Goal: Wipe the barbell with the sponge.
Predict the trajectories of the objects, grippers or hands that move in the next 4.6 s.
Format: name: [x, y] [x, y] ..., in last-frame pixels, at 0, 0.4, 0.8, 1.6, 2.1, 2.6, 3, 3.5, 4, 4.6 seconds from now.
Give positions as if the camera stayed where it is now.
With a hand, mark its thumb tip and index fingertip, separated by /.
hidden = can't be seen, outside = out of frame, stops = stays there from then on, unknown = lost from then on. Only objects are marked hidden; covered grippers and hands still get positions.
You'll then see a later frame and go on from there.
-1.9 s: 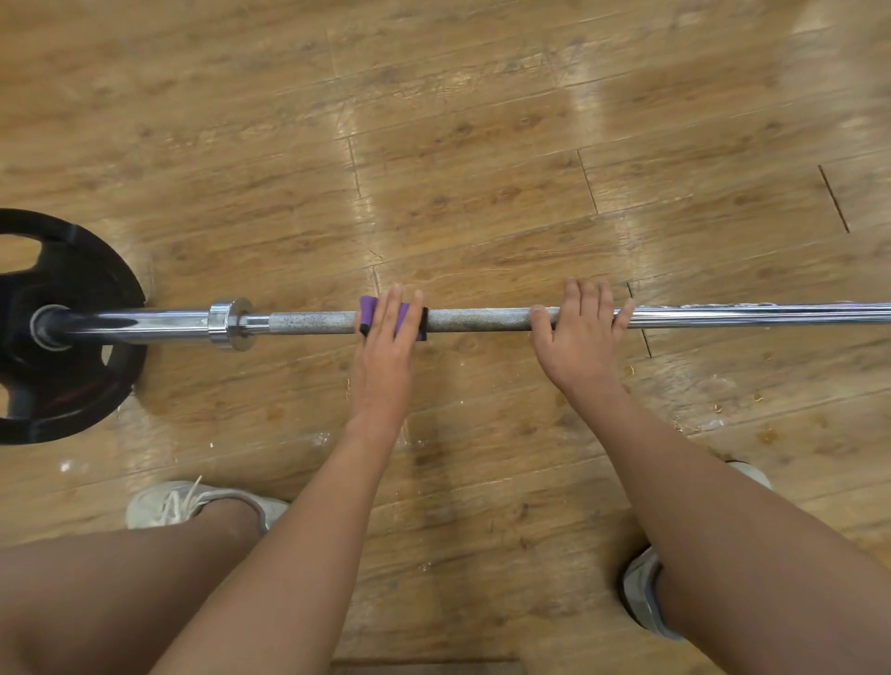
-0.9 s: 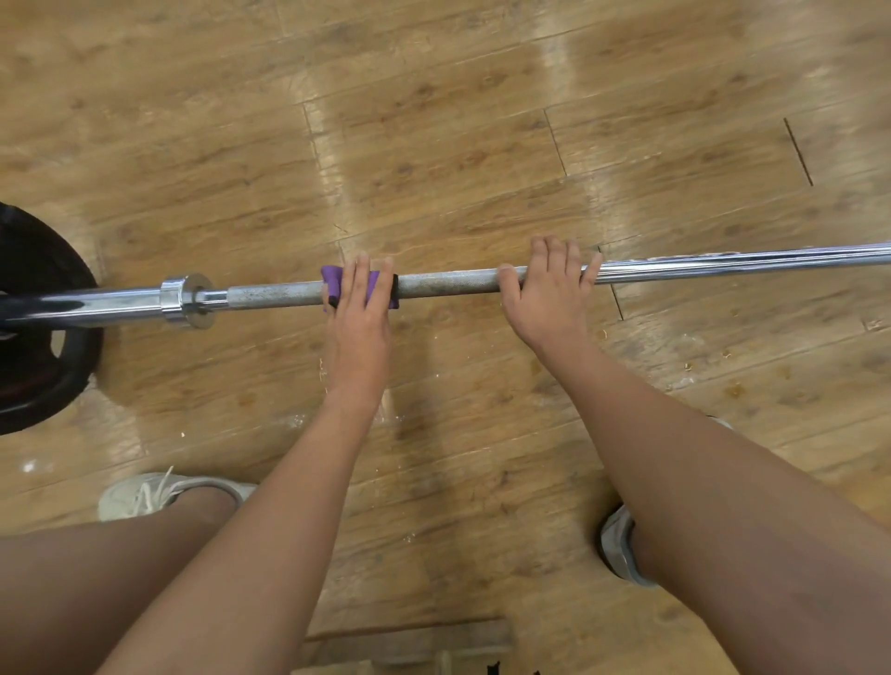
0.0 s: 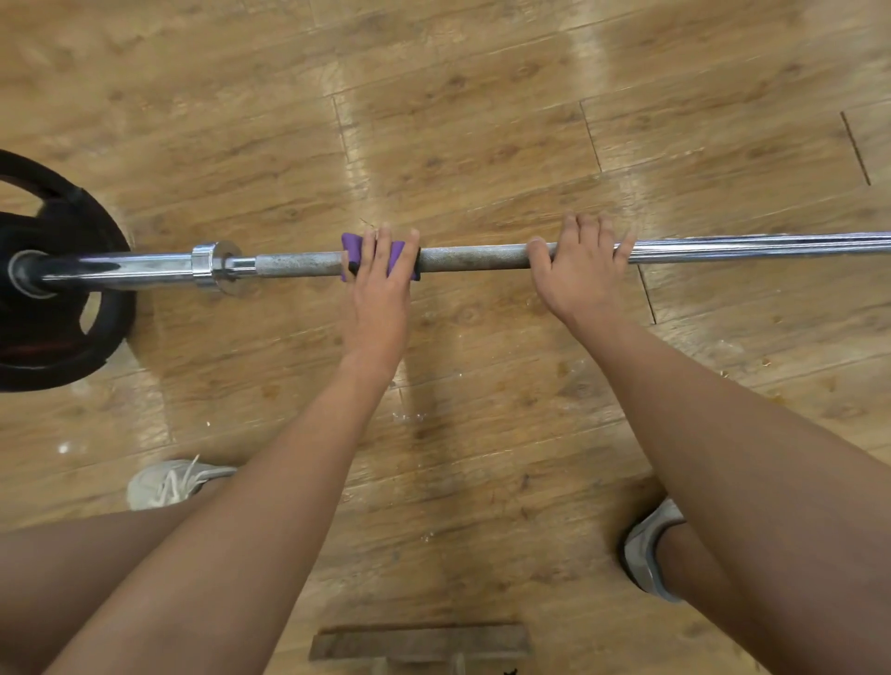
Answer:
purple and black sponge: [380, 256] [423, 245] [372, 251] [390, 308] [386, 336] [383, 350] [383, 378] [383, 371] [388, 399] [394, 444]
steel barbell with black plates: [745, 246] [747, 245] [748, 256] [761, 322] [764, 363] [775, 386] [778, 395] [773, 392] [778, 415] [778, 459]
left hand: [392, 279]/[406, 236] [432, 261]/[448, 221] [382, 267]/[392, 230] [391, 326]/[402, 284] [385, 351]/[406, 322] [388, 370]/[408, 348] [389, 408]/[406, 359] [390, 399]/[410, 350] [396, 422]/[413, 367] [399, 477]/[419, 413]
right hand: [542, 240]/[574, 217] [542, 234]/[574, 208] [543, 248]/[574, 220] [546, 316]/[584, 284] [543, 353]/[587, 321] [545, 374]/[590, 340] [546, 381]/[591, 347] [546, 381]/[590, 345] [547, 404]/[590, 371] [547, 445]/[593, 409]

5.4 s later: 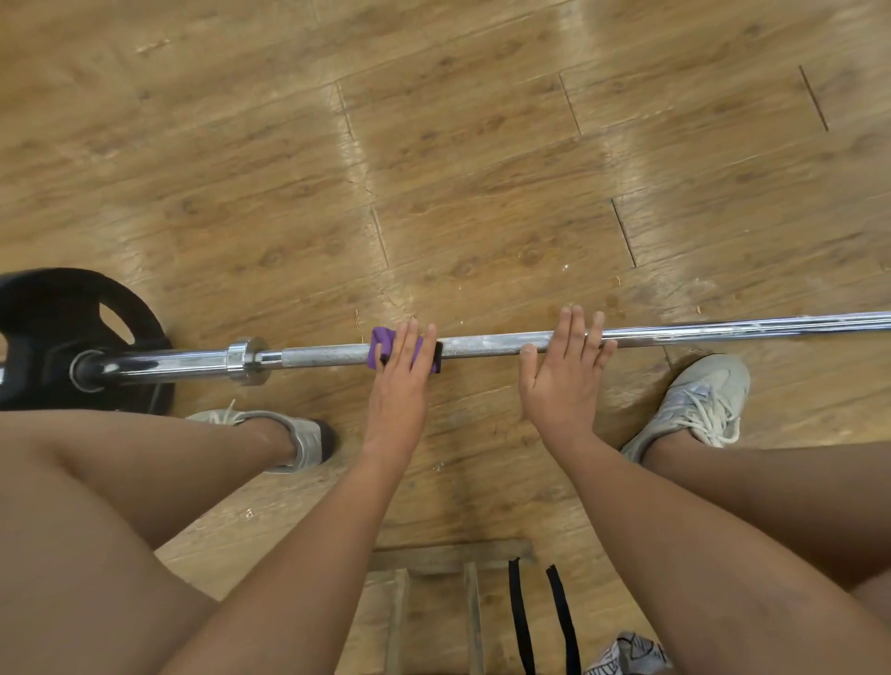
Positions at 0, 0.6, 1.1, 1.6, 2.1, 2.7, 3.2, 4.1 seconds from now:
purple and black sponge: [404, 349] [424, 304] [419, 276] [423, 261] [438, 268] [442, 295] [448, 304] [451, 320]
steel barbell with black plates: [724, 330] [721, 290] [719, 263] [714, 249] [717, 247] [729, 273] [732, 296] [731, 300]
left hand: [411, 376]/[424, 322] [429, 323]/[446, 277] [425, 286]/[427, 244] [429, 270]/[432, 230] [450, 281]/[454, 236] [452, 307]/[456, 262] [457, 312]/[459, 270] [461, 333]/[467, 292]
right hand: [535, 345]/[574, 314] [532, 304]/[570, 276] [530, 276]/[567, 249] [529, 262]/[564, 234] [528, 263]/[561, 237] [566, 275]/[586, 248] [577, 292]/[600, 265] [578, 299]/[607, 270]

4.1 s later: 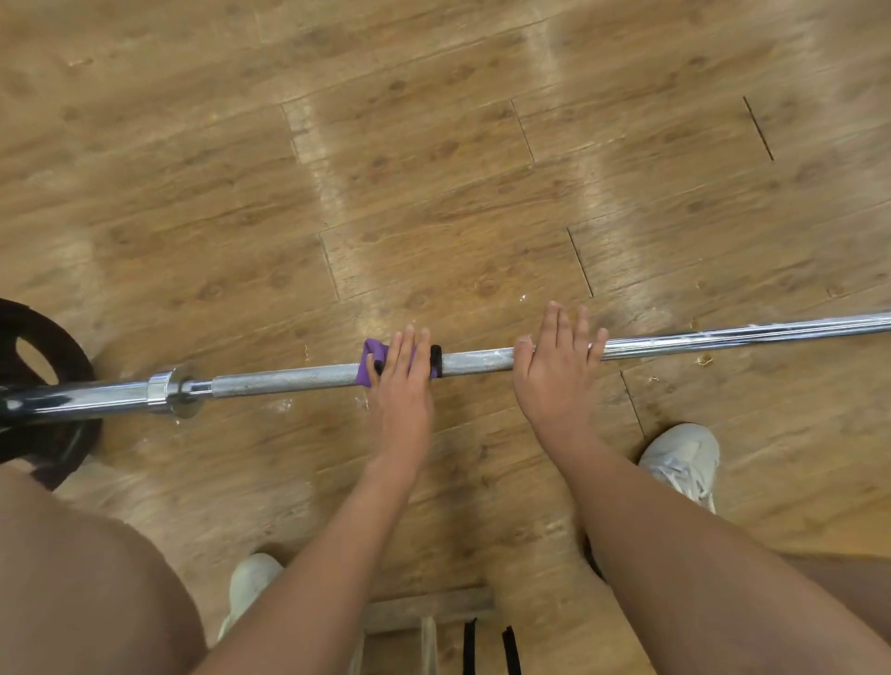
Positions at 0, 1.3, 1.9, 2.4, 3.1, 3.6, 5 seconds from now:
purple and black sponge: [398, 362] [394, 364] [391, 365] [398, 363] [398, 401] [404, 438] [412, 411]
steel barbell with black plates: [682, 342] [687, 336] [673, 331] [664, 344] [683, 379] [696, 428] [695, 405]
left hand: [410, 376]/[416, 332] [410, 378]/[411, 334] [407, 378]/[414, 336] [410, 374]/[416, 332] [417, 415]/[416, 370] [426, 450]/[427, 404] [433, 430]/[431, 380]
right hand: [531, 338]/[560, 307] [528, 341]/[555, 309] [528, 342]/[556, 312] [528, 341]/[556, 310] [534, 375]/[560, 341] [538, 424]/[559, 383] [539, 400]/[546, 356]

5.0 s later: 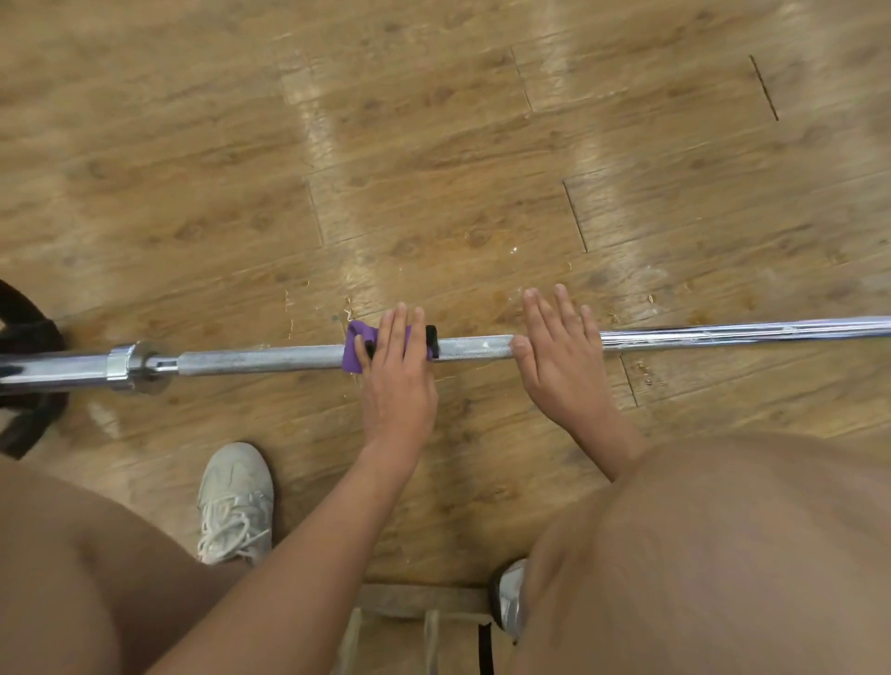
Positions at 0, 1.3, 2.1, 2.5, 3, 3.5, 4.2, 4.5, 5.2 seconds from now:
purple and black sponge: [390, 344] [396, 308] [392, 239] [399, 213] [392, 198] [402, 209] [450, 238] [445, 251] [476, 274]
steel barbell with black plates: [685, 337] [679, 292] [669, 223] [664, 195] [666, 185] [677, 195] [700, 234] [705, 248] [710, 269]
left hand: [411, 365]/[411, 311] [420, 335]/[417, 281] [407, 256]/[408, 209] [416, 233]/[417, 181] [409, 210]/[404, 159] [421, 226]/[419, 179] [476, 251]/[475, 208] [464, 264]/[462, 223] [492, 286]/[499, 239]
right hand: [523, 336]/[533, 294] [520, 287]/[528, 250] [513, 218]/[521, 188] [510, 186]/[521, 159] [509, 175]/[524, 146] [512, 180]/[526, 151] [533, 244]/[552, 207] [538, 259]/[554, 221] [537, 287]/[556, 243]

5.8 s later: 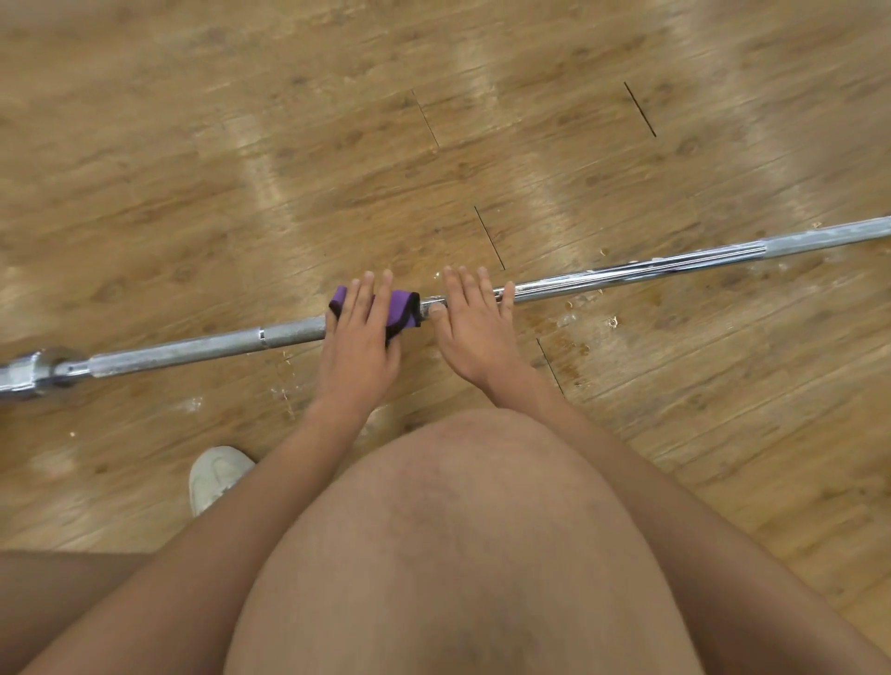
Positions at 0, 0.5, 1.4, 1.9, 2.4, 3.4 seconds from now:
purple and black sponge: [376, 308] [377, 307] [393, 301] [404, 300] [403, 300] [422, 315]
steel barbell with black plates: [596, 278] [582, 278] [577, 273] [577, 273] [582, 275] [584, 291]
left hand: [394, 337]/[380, 276] [319, 350]/[306, 312] [327, 322]/[315, 304] [327, 322]/[317, 307] [325, 324]/[316, 309] [331, 346]/[320, 333]
right hand: [436, 300]/[448, 264] [346, 339]/[346, 292] [363, 325]/[364, 287] [400, 323]/[384, 288] [389, 321]/[383, 293] [415, 331]/[400, 305]

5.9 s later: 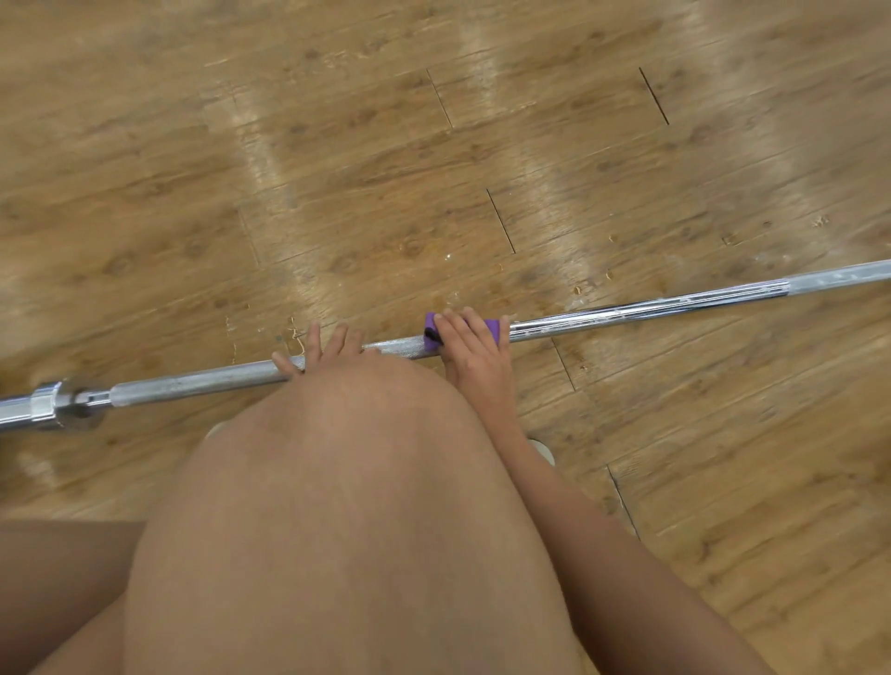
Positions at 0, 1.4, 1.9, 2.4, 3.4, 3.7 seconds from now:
purple and black sponge: [464, 333] [452, 268] [472, 244] [450, 238] [453, 246] [454, 248]
steel barbell with black plates: [615, 315] [595, 248] [589, 229] [586, 221] [604, 226] [598, 232]
left hand: [382, 344]/[356, 323] [370, 283]/[349, 255] [366, 261]/[344, 235] [365, 249]/[344, 226] [464, 274]/[458, 225] [474, 280]/[452, 218]
right hand: [446, 347]/[443, 315] [441, 285]/[437, 252] [461, 259]/[457, 226] [441, 256]/[432, 224] [601, 386]/[575, 334] [634, 285]/[609, 246]

